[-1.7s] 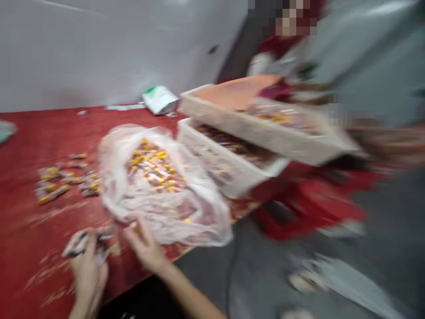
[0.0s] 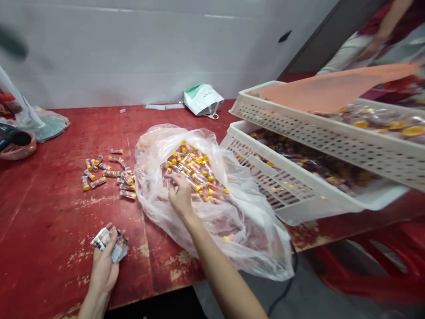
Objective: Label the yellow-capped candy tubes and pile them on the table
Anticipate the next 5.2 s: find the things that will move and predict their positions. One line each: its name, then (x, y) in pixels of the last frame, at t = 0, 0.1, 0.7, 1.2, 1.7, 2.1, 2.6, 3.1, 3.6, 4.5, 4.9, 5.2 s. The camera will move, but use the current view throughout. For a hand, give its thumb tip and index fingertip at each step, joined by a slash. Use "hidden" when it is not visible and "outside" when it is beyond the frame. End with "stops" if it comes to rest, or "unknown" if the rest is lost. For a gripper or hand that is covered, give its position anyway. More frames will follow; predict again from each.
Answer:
stack of printed labels: (110, 244) (110, 246) (120, 245) (116, 251) (123, 253) (128, 258) (134, 263) (127, 247) (109, 221) (119, 235) (124, 240) (120, 247)
yellow-capped candy tube: hidden hidden (149, 240) (148, 253) (152, 254) (155, 257) (143, 246) (132, 229) (117, 206) (106, 215) stops
yellow-capped candy tube: hidden hidden hidden hidden hidden hidden hidden hidden hidden hidden (152, 230) (150, 243)
left hand: (118, 232)/(112, 225) (120, 233)/(113, 227) (129, 234)/(119, 232) (125, 232)/(117, 238) (132, 240)/(125, 236) (137, 244)/(132, 238) (145, 248)/(139, 242) (134, 234)/(130, 229) (119, 208)/(112, 203) (128, 223)/(122, 221) (132, 227)/(124, 225) (127, 232)/(119, 230)
right hand: (166, 185)/(162, 180) (179, 178)/(176, 174) (138, 231)/(140, 231) (144, 243)/(142, 228) (153, 262)/(153, 236) (153, 260)/(154, 234) (161, 257)/(154, 240) (145, 234)/(139, 230) (129, 208)/(123, 206) (186, 185)/(184, 182) (135, 231)/(138, 230) (143, 233)/(141, 225)

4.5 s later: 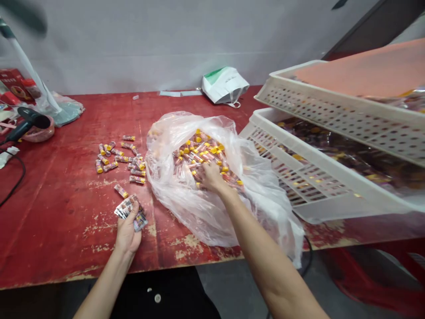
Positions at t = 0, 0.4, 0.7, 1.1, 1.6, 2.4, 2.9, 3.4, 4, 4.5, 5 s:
stack of printed labels: (131, 213) (136, 217) (131, 223) (134, 230) (139, 234) (144, 237) (142, 234) (132, 219) (118, 195) (135, 220) (131, 228)
yellow-capped candy tube: hidden (162, 211) (159, 223) (165, 234) (169, 237) (167, 231) (156, 224) (143, 206) hidden hidden hidden
yellow-capped candy tube: hidden hidden hidden hidden hidden hidden hidden hidden hidden (165, 220) (162, 212)
left hand: (140, 203)/(134, 201) (143, 207)/(136, 204) (138, 211)/(131, 209) (141, 215)/(138, 212) (147, 220)/(141, 216) (155, 223)/(149, 220) (157, 226)/(150, 222) (141, 209)/(135, 207) (124, 187)/(123, 185) (144, 208)/(135, 203) (136, 214)/(130, 212)
right hand: (199, 173)/(197, 170) (146, 211)/(148, 210) (154, 213)/(152, 206) (159, 235)/(157, 225) (166, 240)/(166, 229) (170, 240)/(171, 223) (166, 233)/(160, 226) (152, 210)/(149, 207) (184, 160)/(177, 157) (154, 215)/(156, 214) (158, 217)/(154, 214)

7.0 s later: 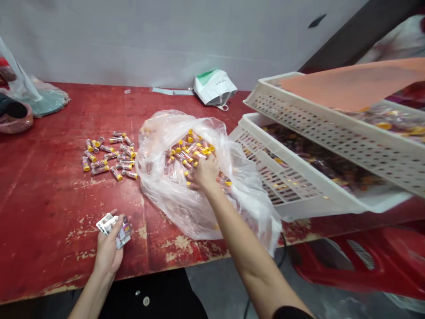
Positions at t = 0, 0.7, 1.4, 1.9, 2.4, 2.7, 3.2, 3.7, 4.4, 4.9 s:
stack of printed labels: (114, 229) (117, 234) (126, 239) (126, 239) (126, 239) (130, 242) (124, 236) (129, 243) (113, 228) (118, 228)
yellow-capped candy tube: hidden (152, 226) (165, 229) (158, 236) (162, 238) (160, 237) (147, 240) (143, 230) (129, 185) (129, 185)
left hand: (123, 219)/(116, 212) (129, 220)/(116, 219) (132, 223)/(126, 224) (132, 224)/(126, 221) (134, 220)/(127, 222) (135, 222)/(134, 221) (138, 226)/(131, 216) (143, 233)/(138, 224) (123, 218)/(118, 210) (127, 217)/(119, 213)
right hand: (198, 164)/(193, 162) (136, 223)/(140, 218) (169, 229)/(168, 217) (163, 244)/(171, 235) (170, 244)/(174, 232) (168, 249)/(174, 239) (160, 253)/(152, 232) (152, 244)/(148, 228) (157, 179)/(154, 170) (188, 169)/(186, 164)

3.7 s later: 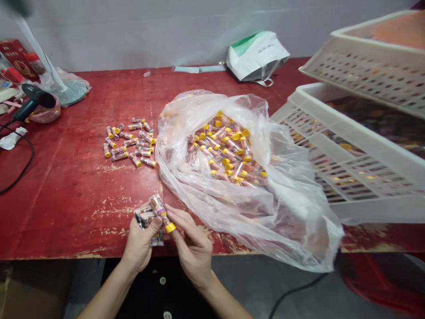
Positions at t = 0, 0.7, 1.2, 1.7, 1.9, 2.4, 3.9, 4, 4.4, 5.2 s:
stack of printed labels: (148, 224) (133, 210) (138, 210) (135, 213) (135, 215) (142, 222) (143, 227) stops
yellow-capped candy tube: (163, 214) (149, 170) stops
yellow-capped candy tube: hidden hidden hidden (189, 189) (173, 208) (179, 217) (173, 227) (169, 230) (162, 230) (169, 231)
left hand: (163, 216)/(158, 208) (143, 201)/(138, 194) (146, 200)/(139, 196) (147, 200)/(135, 196) (144, 201)/(135, 198) (145, 206)/(142, 205) (152, 212)/(147, 207) (154, 214)/(147, 207) (155, 214)/(150, 209) (147, 209)/(147, 206)
right hand: (172, 228)/(168, 212) (178, 165)/(175, 155) (214, 156)/(212, 149) (177, 192)/(176, 184) (155, 206)/(158, 202) (180, 219)/(185, 206) (183, 240)/(187, 230) (185, 243)/(179, 233) (179, 250)/(171, 235) (187, 241)/(179, 234)

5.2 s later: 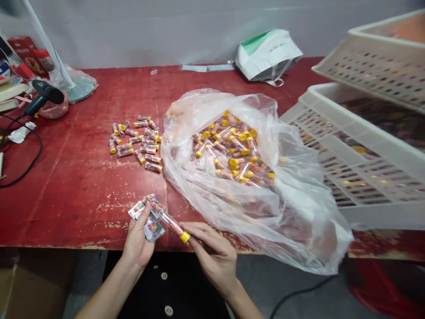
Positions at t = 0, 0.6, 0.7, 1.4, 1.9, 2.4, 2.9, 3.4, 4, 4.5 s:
stack of printed labels: (146, 220) (148, 221) (149, 222) (154, 226) (152, 225) (153, 228) (158, 231) (162, 233) (152, 225) (144, 207)
yellow-capped candy tube: (173, 225) (171, 227) (172, 228) (175, 225) (175, 227) (177, 230) (176, 236) (172, 219) (163, 212) (152, 185)
left hand: (152, 203)/(151, 201) (156, 207)/(154, 204) (158, 208)/(157, 205) (155, 207)/(161, 207) (150, 203)/(156, 205) (161, 211)/(161, 210) (166, 213)/(168, 211) (172, 217)/(174, 215) (161, 211)/(152, 198) (147, 194)/(144, 189)
right hand: (191, 236)/(184, 228) (189, 239)/(182, 231) (189, 241)/(183, 231) (187, 237)/(181, 225) (189, 233)/(184, 226) (196, 242)/(188, 234) (189, 248)/(184, 229) (185, 233)/(179, 220) (176, 218)/(171, 212) (162, 187)/(156, 187)

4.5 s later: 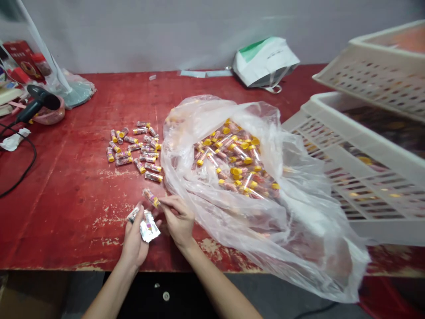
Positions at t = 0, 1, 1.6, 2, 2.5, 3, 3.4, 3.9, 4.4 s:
stack of printed labels: (143, 222) (134, 226) (137, 228) (142, 231) (150, 235) (152, 235) (157, 243) (144, 225) (128, 200)
yellow-capped candy tube: (151, 198) (155, 177) stops
yellow-capped candy tube: hidden (174, 222) (177, 235) (198, 243) (187, 241) (182, 247) (175, 240) (155, 214) (151, 176)
left hand: (146, 208)/(144, 201) (144, 213)/(134, 208) (144, 209)/(139, 210) unknown
right hand: (162, 201)/(156, 201) (162, 216)/(166, 204) (176, 240)/(172, 224) (177, 256)/(177, 231) (194, 249)/(191, 233) (198, 258)/(190, 240) (185, 246)/(179, 235) (168, 223)/(162, 214) (184, 153)/(180, 143)

